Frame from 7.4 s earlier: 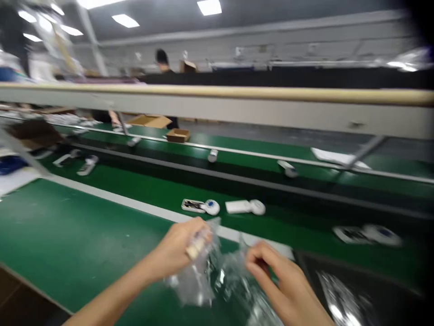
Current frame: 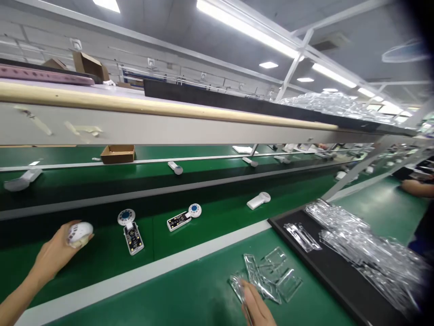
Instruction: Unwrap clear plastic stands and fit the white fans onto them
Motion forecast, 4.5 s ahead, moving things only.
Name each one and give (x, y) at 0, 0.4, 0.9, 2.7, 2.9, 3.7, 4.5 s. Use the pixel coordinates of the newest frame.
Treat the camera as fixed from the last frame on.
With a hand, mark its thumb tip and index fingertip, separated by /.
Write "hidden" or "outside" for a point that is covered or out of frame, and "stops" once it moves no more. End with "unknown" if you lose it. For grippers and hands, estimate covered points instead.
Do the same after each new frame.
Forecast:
white handheld fan: (71, 240) (162, 280) (192, 282) (188, 234) stops
white handheld fan: (184, 217) (184, 217) (184, 217) (133, 246) (164, 250) (213, 277) hidden
clear plastic stand: (240, 291) (172, 309) (215, 308) (191, 242) stops
clear plastic stand: hidden (249, 304) (249, 304) (229, 288) (209, 281) (223, 283) hidden
clear plastic stand: hidden hidden hidden hidden hidden (288, 295) (260, 281)
left hand: (94, 236)/(85, 225) (146, 250)/(154, 235) (192, 274)/(187, 252) (153, 235)/(143, 226) (168, 228)/(158, 217) (218, 268)/(208, 259) unknown
right hand: (247, 284)/(236, 279) (170, 292)/(172, 260) (199, 307)/(200, 266) (233, 288)/(230, 276) (209, 285)/(210, 260) (225, 284)/(222, 257) (262, 292)/(257, 285)

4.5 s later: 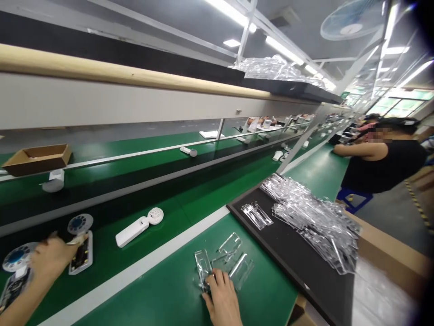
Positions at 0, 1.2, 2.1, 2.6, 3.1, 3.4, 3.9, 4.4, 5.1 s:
white handheld fan: (140, 227) (179, 260) outside (163, 231) (174, 228) (174, 228) (174, 228) (174, 228) hidden
clear plastic stand: (208, 279) (186, 276) outside (168, 239) (176, 236) (176, 236) (176, 236) (176, 236) hidden
clear plastic stand: (203, 268) (203, 268) (203, 268) (203, 268) (203, 268) (210, 291) (251, 268) (255, 270) (271, 263)
clear plastic stand: (241, 271) (241, 271) (241, 271) (239, 271) (259, 264) (271, 260) (286, 279) (282, 277) (278, 264)
clear plastic stand: hidden (224, 264) (224, 264) (224, 264) (224, 264) (224, 264) (224, 264) (259, 284) (271, 268)
right hand: (212, 288)/(207, 282) (177, 280)/(182, 244) (210, 287)/(192, 312) (242, 270)/(248, 261) unknown

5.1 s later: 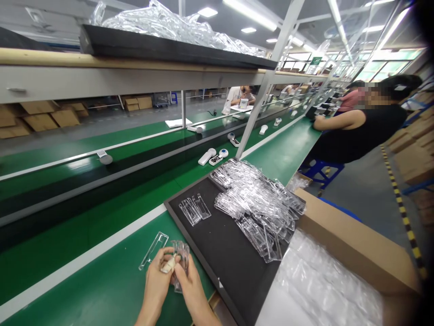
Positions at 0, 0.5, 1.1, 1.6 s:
clear plastic stand: (179, 264) (204, 204) stops
clear plastic stand: (154, 251) (157, 248) (175, 224) (188, 212)
clear plastic stand: (182, 265) (206, 205) (202, 205) (206, 204)
clear plastic stand: (178, 269) (204, 206) stops
left hand: (179, 254)/(176, 252) (148, 249)/(147, 246) (175, 221)/(171, 229) (193, 208)/(191, 214)
right hand: (175, 262)/(174, 253) (203, 212)/(203, 206) (201, 206)/(203, 201) (201, 203)/(202, 202)

